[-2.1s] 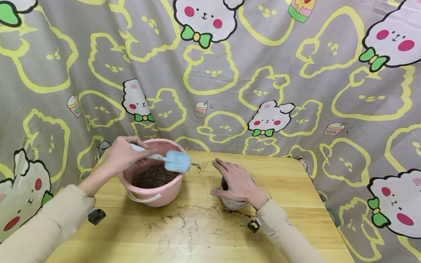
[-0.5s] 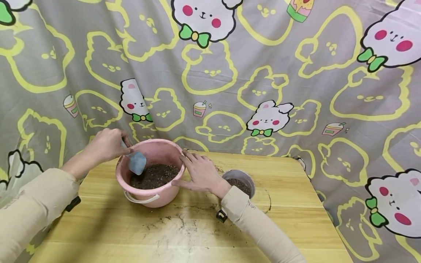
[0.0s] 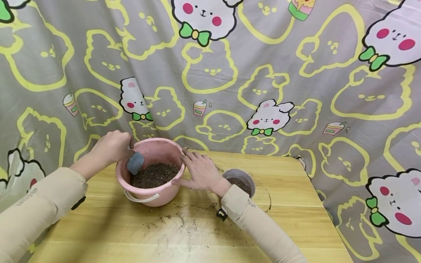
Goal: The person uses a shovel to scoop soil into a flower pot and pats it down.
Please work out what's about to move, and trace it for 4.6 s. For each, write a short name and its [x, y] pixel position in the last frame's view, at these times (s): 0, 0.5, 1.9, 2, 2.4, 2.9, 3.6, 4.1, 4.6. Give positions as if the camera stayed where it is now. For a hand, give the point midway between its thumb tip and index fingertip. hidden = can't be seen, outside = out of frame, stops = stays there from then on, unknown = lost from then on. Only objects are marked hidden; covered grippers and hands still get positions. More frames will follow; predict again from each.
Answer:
light blue plastic shovel: [134, 160] [138, 164] [140, 164] [141, 164] [142, 165] [144, 166] [145, 164] [152, 170] [156, 171]
left hand: [130, 153] [136, 156] [138, 157] [139, 158] [139, 159] [141, 160] [140, 159] [145, 165] [151, 165]

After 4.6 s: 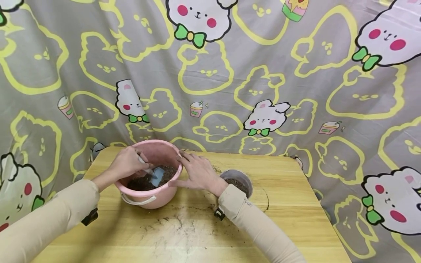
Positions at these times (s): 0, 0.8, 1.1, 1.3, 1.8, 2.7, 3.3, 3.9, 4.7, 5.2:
light blue plastic shovel: [153, 173] [152, 171] [153, 172] [152, 170] [147, 166] [139, 164] [140, 162] [141, 161] [149, 160] [165, 161]
left hand: [147, 167] [145, 164] [148, 165] [146, 163] [136, 158] [125, 157] [125, 156] [126, 154] [133, 152] [151, 153]
right hand: [173, 171] [172, 171] [172, 171] [172, 170] [172, 170] [172, 170] [172, 170] [181, 170] [218, 176] [234, 181]

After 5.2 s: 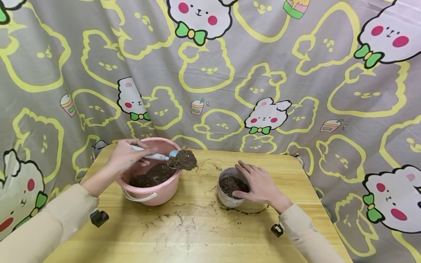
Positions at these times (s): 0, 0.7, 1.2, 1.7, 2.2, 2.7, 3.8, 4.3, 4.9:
light blue plastic shovel: [166, 159] [196, 165] [208, 169] [212, 171] [217, 171] [215, 168] [204, 167] [190, 162] [161, 158]
left hand: [152, 150] [187, 156] [201, 160] [209, 164] [213, 164] [212, 160] [196, 158] [178, 153] [142, 148]
right hand: [235, 179] [244, 184] stops

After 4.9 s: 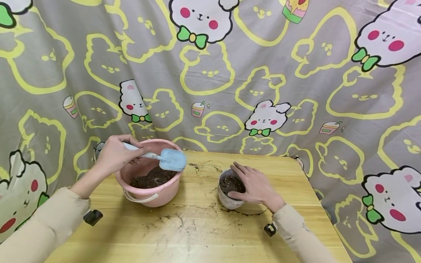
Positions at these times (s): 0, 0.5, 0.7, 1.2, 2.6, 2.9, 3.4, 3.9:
light blue plastic shovel: [162, 159] [145, 157] [143, 158] [147, 160] [158, 169] stops
left hand: [144, 149] [128, 148] [127, 149] [137, 153] [151, 164] [152, 167] [151, 166] [151, 164]
right hand: [230, 180] [199, 174] [188, 172] [174, 170] stops

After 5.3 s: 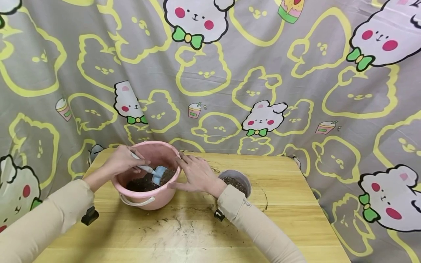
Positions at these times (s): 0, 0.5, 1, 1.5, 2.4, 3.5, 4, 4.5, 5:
light blue plastic shovel: [154, 172] [156, 173] [152, 169] [145, 167] [141, 166] [146, 162] [161, 162] [182, 163] [206, 168]
left hand: [146, 164] [146, 165] [139, 160] [129, 158] [126, 158] [128, 153] [143, 152] [172, 152] [198, 157]
right hand: [171, 172] [171, 172] [171, 172] [171, 171] [171, 171] [185, 170] [214, 172] [234, 181] [243, 186]

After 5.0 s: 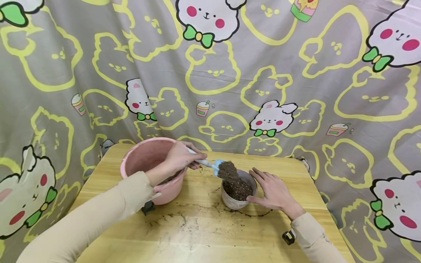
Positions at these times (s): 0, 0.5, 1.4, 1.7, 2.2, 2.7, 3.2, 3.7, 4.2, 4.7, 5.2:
light blue plastic shovel: [213, 166] [224, 169] [230, 173] [228, 171] [221, 168] [216, 168] [190, 159] [164, 154] [150, 158] [146, 166] [143, 163]
left hand: [205, 155] [219, 160] [229, 165] [227, 164] [219, 160] [209, 159] [181, 149] [150, 144] [137, 149] [137, 157] [140, 155]
right hand: [249, 185] [250, 187] [250, 187] [250, 187] [250, 187] [250, 187] [238, 182] [211, 174] [186, 170] [178, 167] [178, 168]

